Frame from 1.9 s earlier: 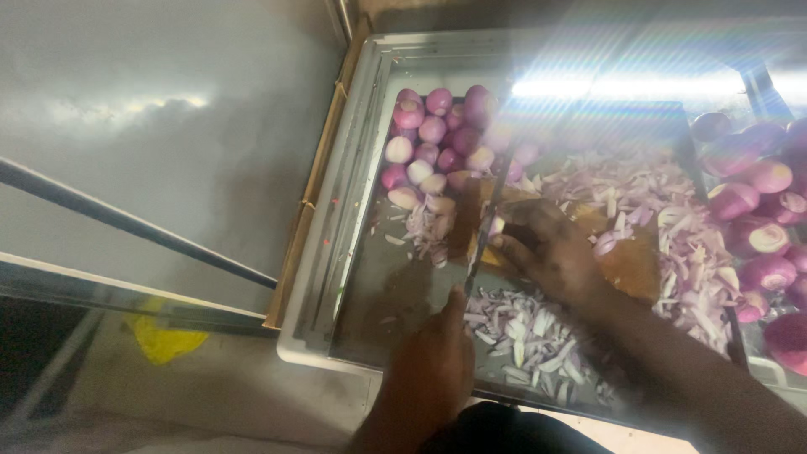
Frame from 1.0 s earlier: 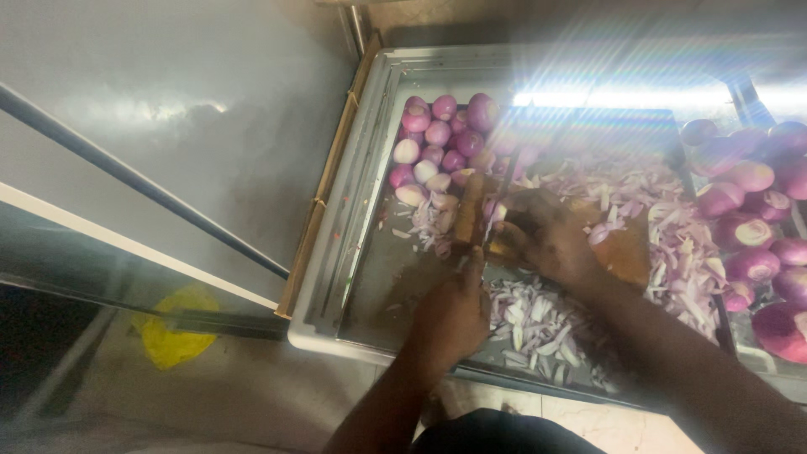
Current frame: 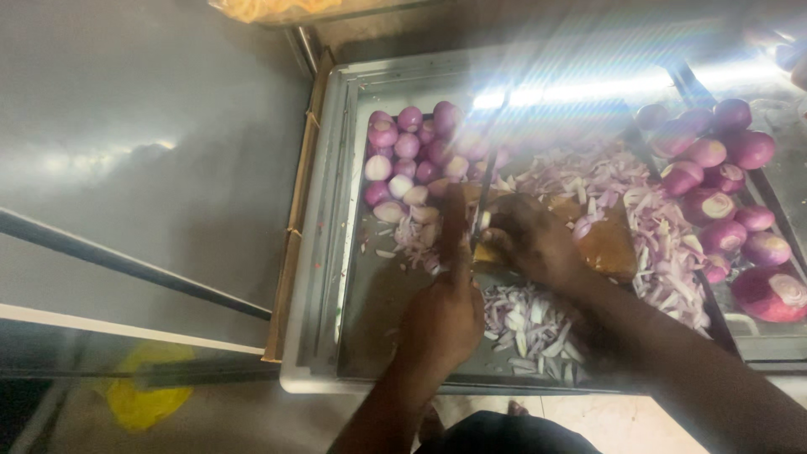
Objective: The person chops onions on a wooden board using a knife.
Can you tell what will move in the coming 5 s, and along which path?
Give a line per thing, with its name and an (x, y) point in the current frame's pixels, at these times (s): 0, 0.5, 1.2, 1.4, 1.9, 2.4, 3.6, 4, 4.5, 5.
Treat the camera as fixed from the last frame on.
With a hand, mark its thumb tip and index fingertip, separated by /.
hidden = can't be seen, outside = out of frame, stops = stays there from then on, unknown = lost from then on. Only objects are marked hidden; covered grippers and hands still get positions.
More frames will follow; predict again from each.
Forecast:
long knife with blue handle: (475, 227) (478, 221) (477, 231) (476, 243) (475, 243) (475, 248) (416, 220) (430, 225) (452, 237) (472, 237)
left hand: (478, 293)/(456, 236) (474, 302)/(457, 242) (478, 299)/(463, 245) (472, 326)/(459, 268) (474, 308)/(462, 256) (468, 322)/(458, 267) (435, 273)/(407, 237) (439, 288)/(415, 246) (450, 291)/(438, 241) (463, 300)/(454, 254)
right hand: (491, 235)/(492, 214) (489, 235)/(495, 214) (494, 232)/(494, 206) (491, 230)/(494, 208) (488, 234)/(493, 215) (491, 241)/(489, 220) (483, 238)/(478, 219) (481, 236)/(476, 203) (494, 237)/(491, 208) (497, 231)/(491, 215)

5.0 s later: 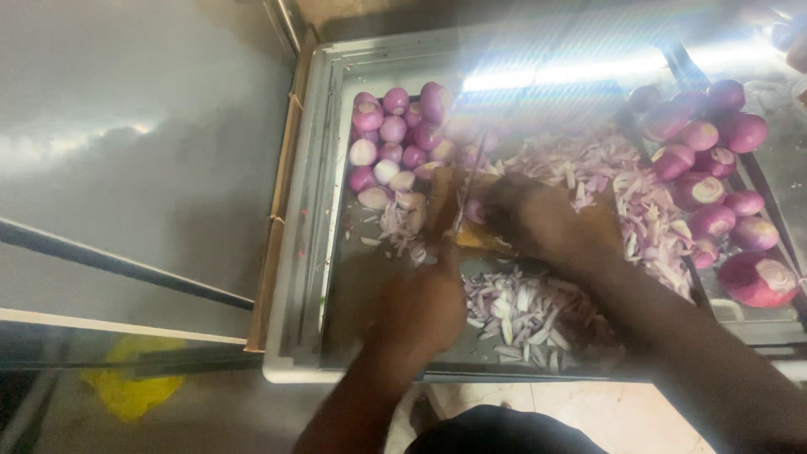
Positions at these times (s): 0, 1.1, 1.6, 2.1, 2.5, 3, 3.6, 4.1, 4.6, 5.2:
long knife with blue handle: (458, 221) (463, 221) (467, 214) (473, 216) (478, 219) (476, 216) (485, 211) (488, 210) (456, 217) (470, 209)
left hand: (448, 286)/(439, 238) (454, 287)/(445, 236) (461, 277)/(451, 224) (465, 279)/(457, 226) (476, 262)/(474, 214) (471, 270)/(465, 229) (473, 266)/(472, 233) (479, 259)/(473, 234) (456, 266)/(433, 212) (460, 259)/(457, 217)
right hand: (483, 215)/(477, 198) (485, 221)/(485, 201) (488, 217)/(492, 203) (488, 217)/(493, 203) (490, 219)/(494, 207) (487, 222)/(491, 210) (494, 221)/(496, 213) (497, 217)/(506, 210) (502, 212)/(490, 184) (498, 211)/(485, 203)

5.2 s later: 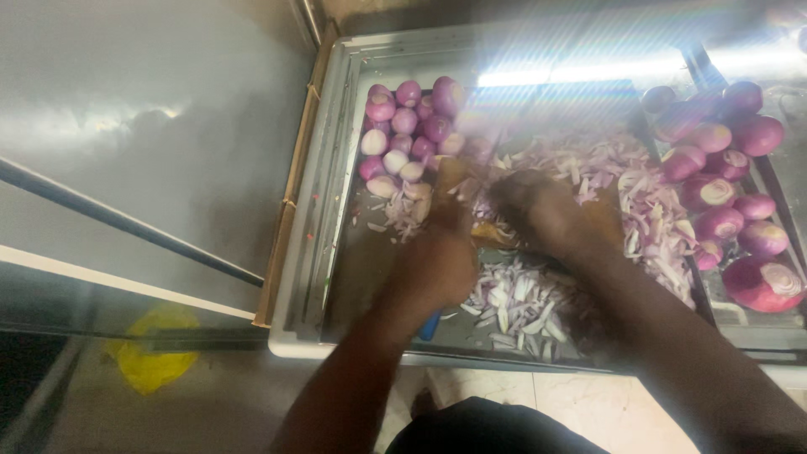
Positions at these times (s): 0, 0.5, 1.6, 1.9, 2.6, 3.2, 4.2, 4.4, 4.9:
long knife with blue handle: (477, 199) (488, 204) (460, 204) (397, 228) (360, 215) (355, 217) (452, 225) (456, 231) (443, 229)
peeled red onion piece: (477, 195) (480, 197) (496, 207) (473, 197) (464, 197) hidden hidden hidden hidden
peeled red onion half: (381, 187) (381, 187) (381, 187) (381, 187) (381, 187) (378, 187) (490, 200) (490, 195) (472, 191)
left hand: (464, 247)/(464, 206) (476, 253)/(478, 222) (455, 250)/(440, 191) (400, 270)/(388, 238) (377, 277)/(365, 253) (374, 271)/(359, 247) (449, 291)/(438, 239) (452, 296)/(437, 252) (439, 299)/(426, 242)
right hand: (505, 205)/(493, 196) (528, 205)/(526, 202) (522, 194)/(530, 187) (485, 216)/(482, 192) (467, 196)/(470, 190) (386, 191)/(391, 183) (490, 216)/(480, 180) (487, 214)/(473, 181) (474, 214)/(465, 184)

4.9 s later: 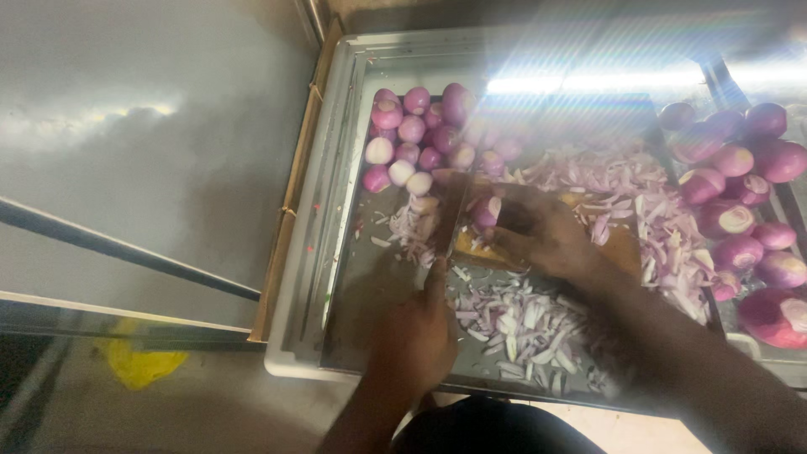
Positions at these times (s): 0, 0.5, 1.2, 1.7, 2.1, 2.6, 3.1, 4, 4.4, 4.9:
long knife with blue handle: (451, 246) (428, 229) (447, 242) (458, 232) (458, 232) (460, 230) (458, 230) (448, 259) (466, 226) (460, 223)
peeled red onion half: (485, 211) (468, 213) (477, 212) stops
left hand: (446, 321)/(433, 259) (434, 297)/(415, 248) (446, 313)/(437, 260) (454, 298)/(444, 247) (460, 292)/(443, 242) (463, 290)/(448, 243) (461, 290)/(444, 243) (446, 333)/(424, 292) (473, 286)/(455, 240) (465, 290)/(447, 231)

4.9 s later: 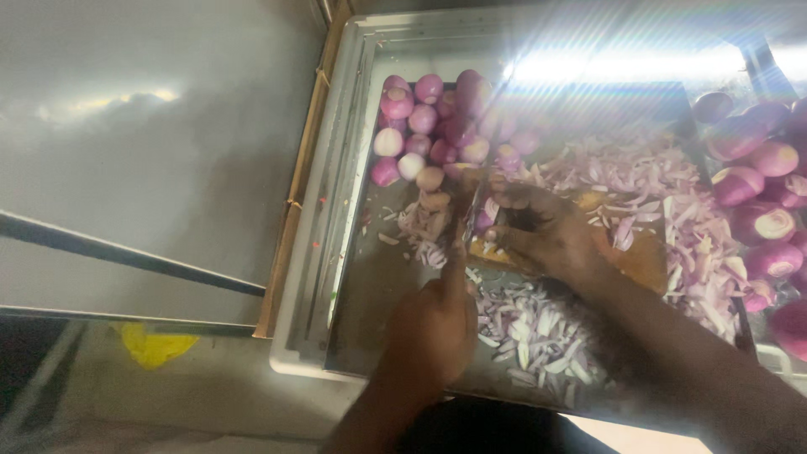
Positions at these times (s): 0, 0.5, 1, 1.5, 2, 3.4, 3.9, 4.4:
long knife with blue handle: (469, 230) (473, 217) (465, 219) (460, 247) (470, 225) (466, 235) (456, 250) (460, 239)
peeled red onion half: (485, 214) (482, 209) (478, 215) (474, 220) (478, 212) (477, 217) (470, 217) (467, 220)
left hand: (472, 302)/(455, 237) (477, 281)/(459, 240) (471, 280)/(448, 229) (465, 324)/(446, 267) (464, 295)/(454, 242) (475, 291)/(455, 240) (461, 334)/(443, 281) (458, 314)/(446, 258)
right hand: (490, 231)/(491, 198) (488, 229)/(490, 196) (487, 236)/(487, 201) (483, 239)/(487, 205) (484, 234)/(493, 202) (482, 236)/(488, 204) (479, 237)/(485, 208) (474, 240)/(479, 216)

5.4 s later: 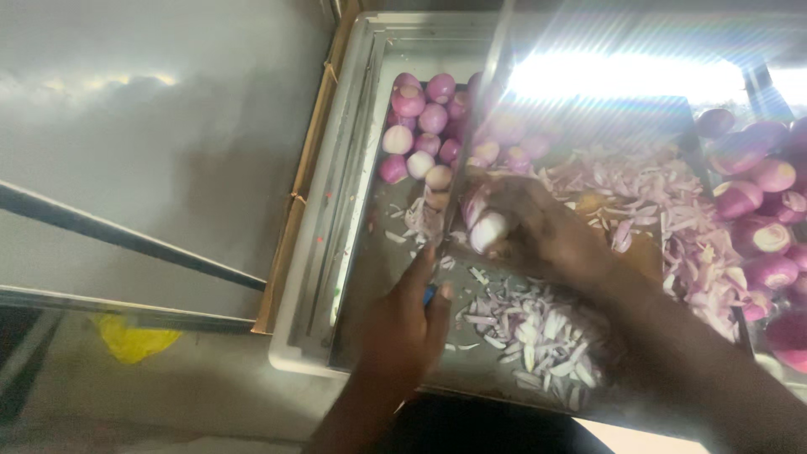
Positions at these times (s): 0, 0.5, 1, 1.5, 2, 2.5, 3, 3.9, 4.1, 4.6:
long knife with blue handle: (451, 208) (403, 222) (411, 233) (462, 255) (472, 267) (476, 261) (477, 242) (498, 233) (496, 226) (497, 225)
peeled red onion half: (485, 226) (494, 240) (502, 229) (500, 233) (498, 234) (502, 230) (499, 232) (506, 224) stops
left hand: (447, 293)/(428, 250) (410, 289)/(394, 250) (418, 289)/(403, 253) (455, 324)/(440, 272) (461, 348)/(453, 279) (465, 345)/(455, 281) (471, 315)/(458, 259) (495, 307)/(474, 242) (493, 304)/(477, 238) (491, 275)/(483, 231)
right hand: (483, 242)/(474, 188) (492, 265)/(483, 216) (501, 258)/(496, 209) (508, 254)/(495, 223) (516, 248)/(501, 223) (511, 249)/(507, 223) (509, 261)/(506, 221) (515, 243)/(517, 220) (519, 246)/(521, 223) (523, 245)/(525, 228)

